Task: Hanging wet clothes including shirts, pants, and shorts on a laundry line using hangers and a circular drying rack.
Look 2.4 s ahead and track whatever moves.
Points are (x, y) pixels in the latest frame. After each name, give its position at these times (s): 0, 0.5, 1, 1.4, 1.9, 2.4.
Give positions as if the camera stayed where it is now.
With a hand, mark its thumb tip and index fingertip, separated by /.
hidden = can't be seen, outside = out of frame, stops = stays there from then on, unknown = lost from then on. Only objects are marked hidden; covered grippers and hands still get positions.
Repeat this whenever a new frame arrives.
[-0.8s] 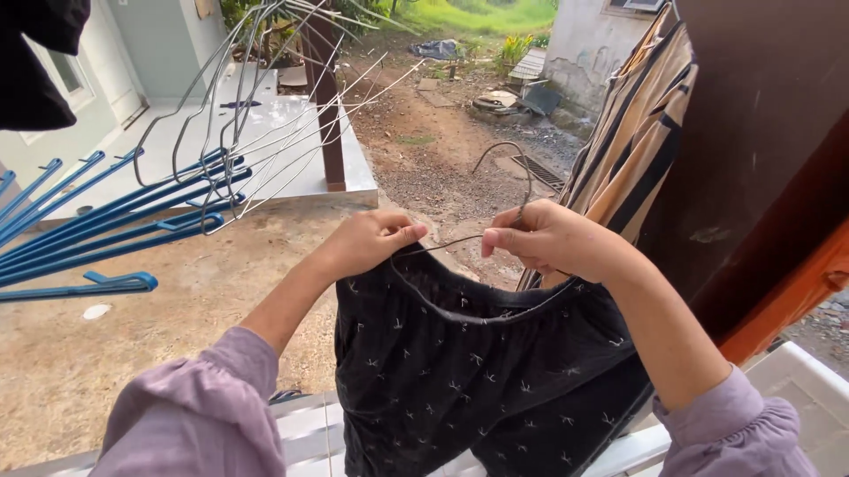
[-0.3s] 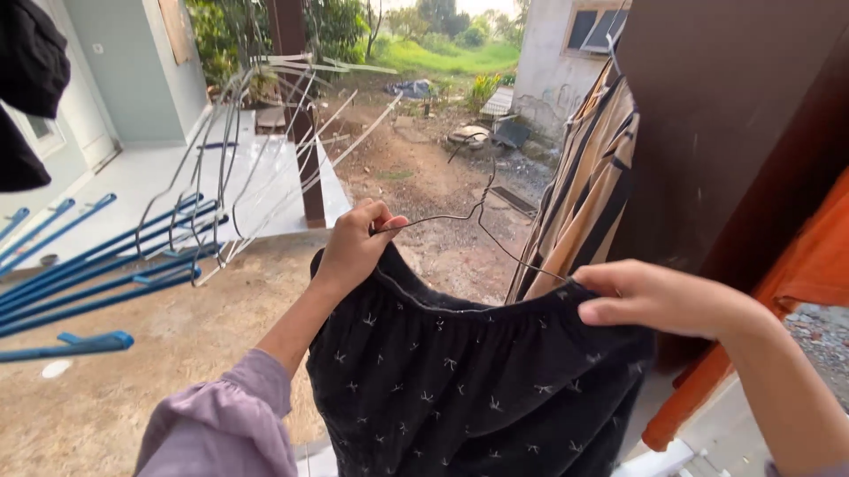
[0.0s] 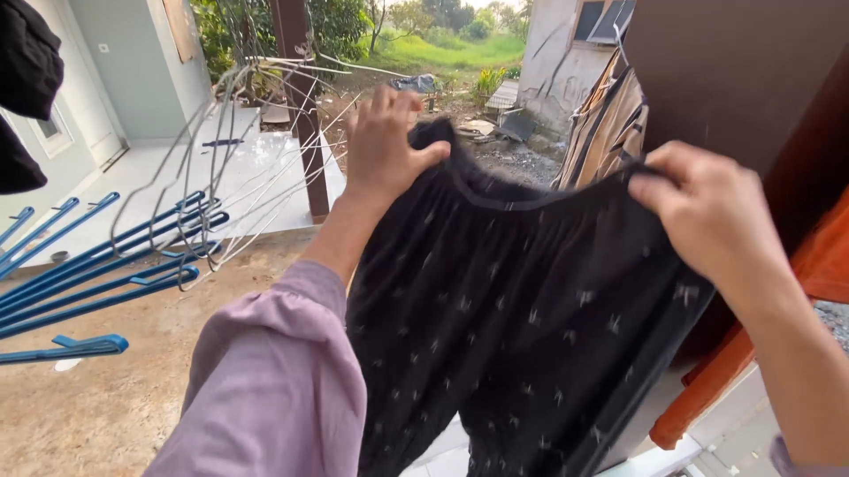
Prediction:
black patterned shorts: (511, 318) (479, 216) (462, 278) (446, 272) stops
wire hanger: (550, 93) (452, 20) (480, 59) (473, 75) hidden hidden
left hand: (454, 154)/(417, 117) (450, 175)/(452, 160) (419, 237)/(422, 232) (406, 339)/(409, 329) outside outside
right hand: (635, 185)/(640, 173) (540, 54)/(540, 41) (469, 163)/(483, 121) (419, 287)/(439, 278) outside outside

